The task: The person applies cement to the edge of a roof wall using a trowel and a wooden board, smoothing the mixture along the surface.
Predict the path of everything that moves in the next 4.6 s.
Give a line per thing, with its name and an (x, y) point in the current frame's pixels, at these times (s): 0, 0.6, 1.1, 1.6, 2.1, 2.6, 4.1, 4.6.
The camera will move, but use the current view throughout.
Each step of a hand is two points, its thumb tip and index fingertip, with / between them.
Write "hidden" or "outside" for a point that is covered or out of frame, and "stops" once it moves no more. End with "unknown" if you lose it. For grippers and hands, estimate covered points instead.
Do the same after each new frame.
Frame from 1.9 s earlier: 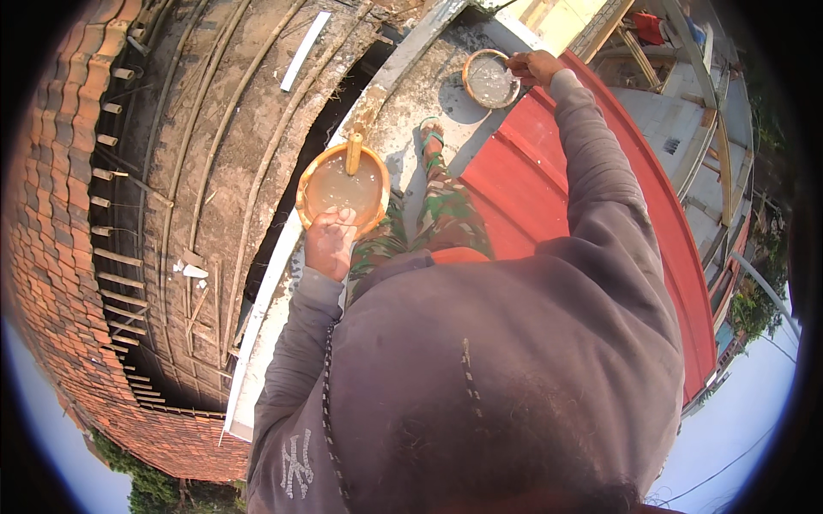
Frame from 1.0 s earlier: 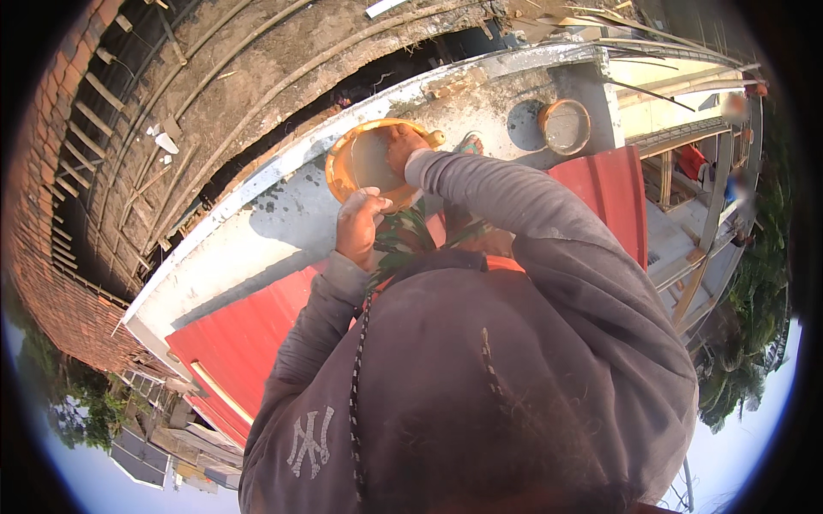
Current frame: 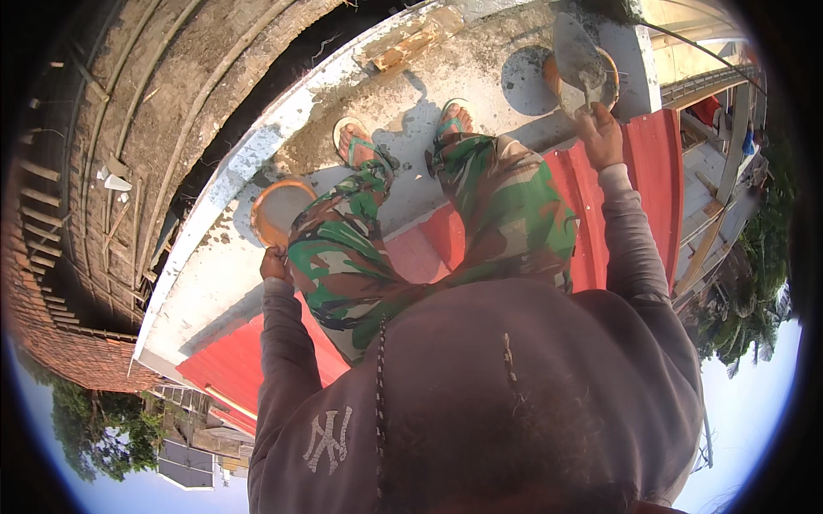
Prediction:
pointed metal trowel with yellow handle: (584, 85) (621, 105) (590, 107) (582, 99) (589, 107) (575, 107) (542, 13) (546, 11)
wooden plastering float: (411, 40) (411, 40) (408, 42) (403, 33) (366, 28) (200, 91) (177, 178) (188, 157)
left hand: (276, 247)/(280, 247) (208, 196)/(189, 207) (359, 88)/(349, 65) (384, 64)/(374, 42) (348, 65)/(332, 49) (205, 124)/(199, 117) (175, 197)/(177, 191) (187, 179)/(186, 174)
right hand: (581, 113)/(580, 111) (602, 113)/(602, 117) (582, 110)/(581, 113) (575, 110)/(572, 111) (585, 120)/(585, 116) (574, 103)/(567, 110) (550, 12)/(537, 7) (553, 14)/(538, 12)

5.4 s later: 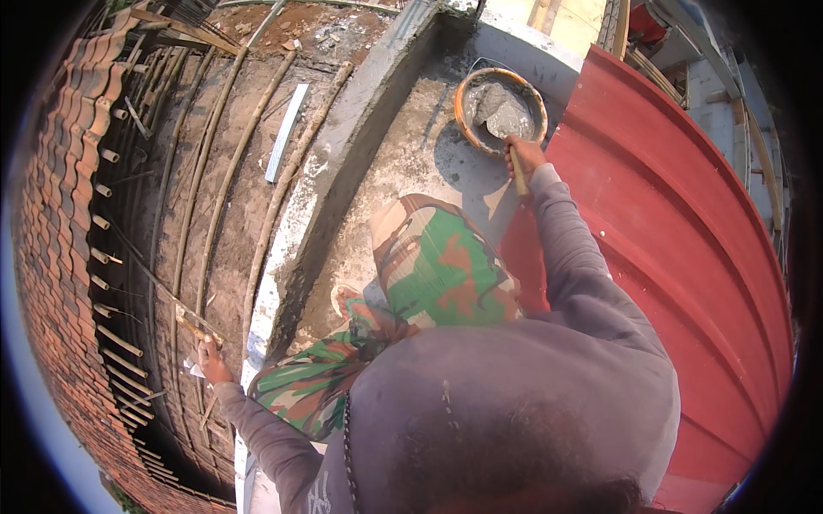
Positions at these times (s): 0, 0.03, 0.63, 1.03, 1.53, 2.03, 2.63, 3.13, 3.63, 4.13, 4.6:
pointed metal trowel with yellow handle: (508, 139) (507, 139) (443, 86) (437, 87) (404, 116) (448, 115) (506, 140) (426, 84) (449, 67) (431, 79) (432, 85)
wooden plastering float: (195, 324) (194, 323) (198, 339) (200, 340) (200, 337) (199, 332) (200, 334) (201, 337) (208, 336) stops
left hand: (207, 339)/(214, 343) (206, 339)/(214, 343) (224, 357)/(210, 345) (223, 359)/(213, 351) (210, 355)/(218, 354) (206, 346)/(213, 344) (208, 349)/(215, 346) (218, 356)/(218, 354) stops
right hand: (503, 136)/(505, 148) (504, 138)/(504, 150) (427, 86)/(435, 91) (426, 95)/(424, 103) (408, 113)/(401, 125) (450, 116)/(445, 131) (504, 142)/(505, 154) (430, 86)/(417, 88) (436, 75)/(436, 77) (439, 79)/(428, 89) (438, 81)/(428, 93)

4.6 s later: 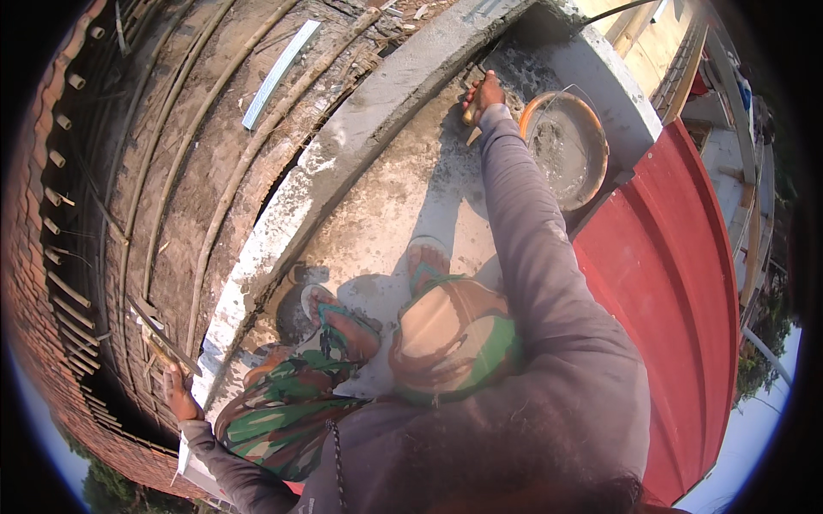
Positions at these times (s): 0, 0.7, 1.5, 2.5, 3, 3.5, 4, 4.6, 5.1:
pointed metal trowel with yellow handle: (480, 75) (481, 72) (480, 81) (434, 117) (576, 168) (564, 174) (461, 152) (430, 142) (396, 162)
wooden plastering float: (163, 339) (162, 340) (162, 338) (147, 329) (125, 342) (138, 342) stops
left hand: (171, 371)/(175, 364) (176, 368)/(177, 361) (169, 364)/(175, 357) (162, 360)/(167, 350) (139, 372)/(140, 351) (148, 368)/(149, 348) stops
right hand: (490, 72)/(472, 82) (489, 68)/(472, 81) (491, 84)/(469, 92) (443, 115)/(426, 129) (575, 177)/(582, 183) (557, 178)/(551, 185) (439, 160)/(458, 164) (435, 138)/(422, 152) (402, 150)/(391, 175)

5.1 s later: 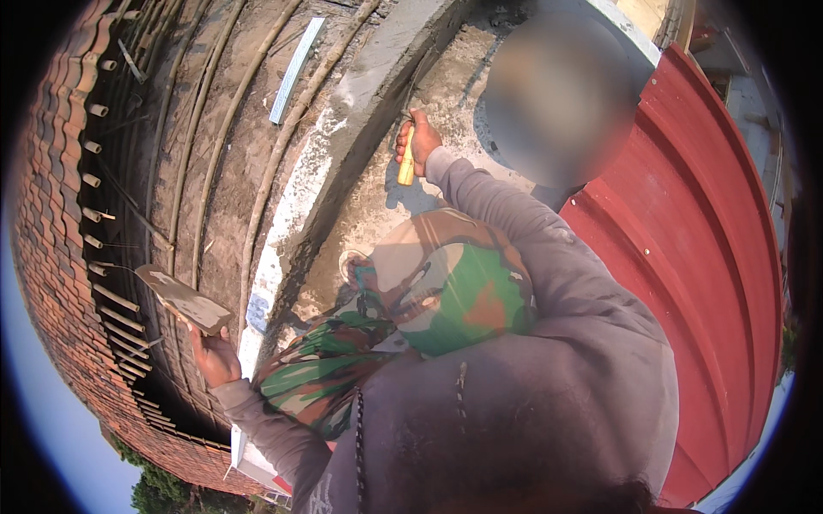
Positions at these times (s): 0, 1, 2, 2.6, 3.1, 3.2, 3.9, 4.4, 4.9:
pointed metal trowel with yellow handle: (410, 121) (520, 109) (510, 69) (449, 87) (405, 132) (418, 138) (571, 111) (469, 123) (439, 121)
right hand: (414, 110)/(407, 133) (511, 119)/(512, 137) (491, 81)/(489, 84) (455, 84)/(444, 96) (410, 125)/(402, 145) (423, 133)/(416, 153) (569, 115)/(567, 126) (442, 135)/(460, 131) (446, 113)/(433, 126)

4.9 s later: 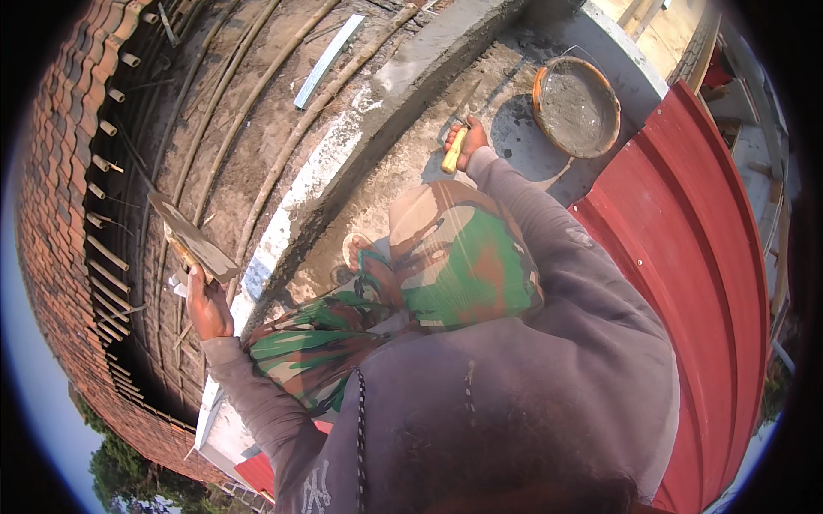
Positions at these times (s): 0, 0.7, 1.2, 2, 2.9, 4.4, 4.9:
pointed metal trowel with yellow handle: (460, 125) (424, 146) (449, 121) (591, 136) stops
wooden plastering float: (190, 239) (196, 229) (204, 210) (447, 49) (442, 86) (435, 112) (438, 119)
left hand: (192, 271)/(199, 256) (196, 263)/(204, 249) (203, 248)/(213, 236) (449, 112)/(426, 88) (352, 125)/(319, 127) stops
right hand: (468, 118)/(454, 128) (429, 142)/(419, 157) (457, 122)/(446, 141) (447, 68)/(465, 79) (441, 90)/(453, 87) (438, 108)/(448, 102) (441, 115)/(453, 108)

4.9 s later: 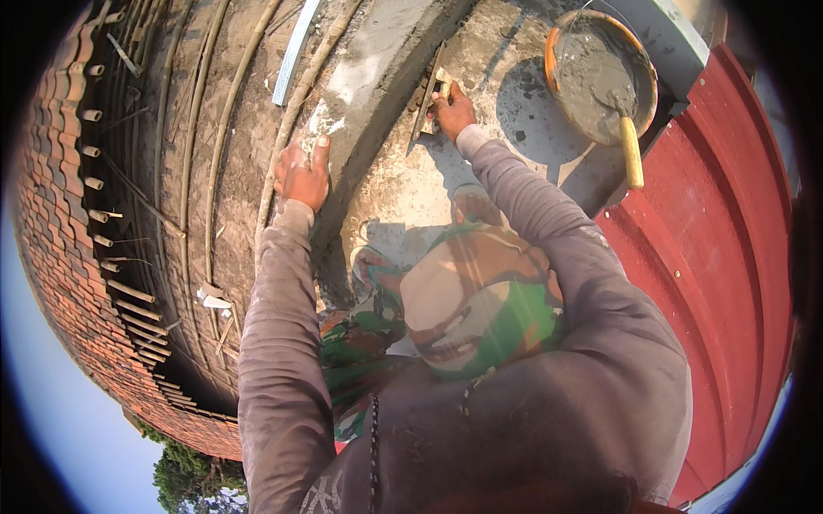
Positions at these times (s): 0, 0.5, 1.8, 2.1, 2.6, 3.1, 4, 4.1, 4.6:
wooden plastering float: (431, 100) (430, 84) (462, 13) (402, 100) (406, 96) (401, 107) (430, 69) (411, 105) (501, 38)
right hand: (434, 96)/(447, 83) (429, 84)/(433, 70) (450, 18)/(461, 11) (396, 93)/(408, 80) (413, 79)/(417, 74) (404, 97)/(408, 92) (433, 68)/(448, 69) (411, 99)/(428, 99) (494, 46)/(512, 34)

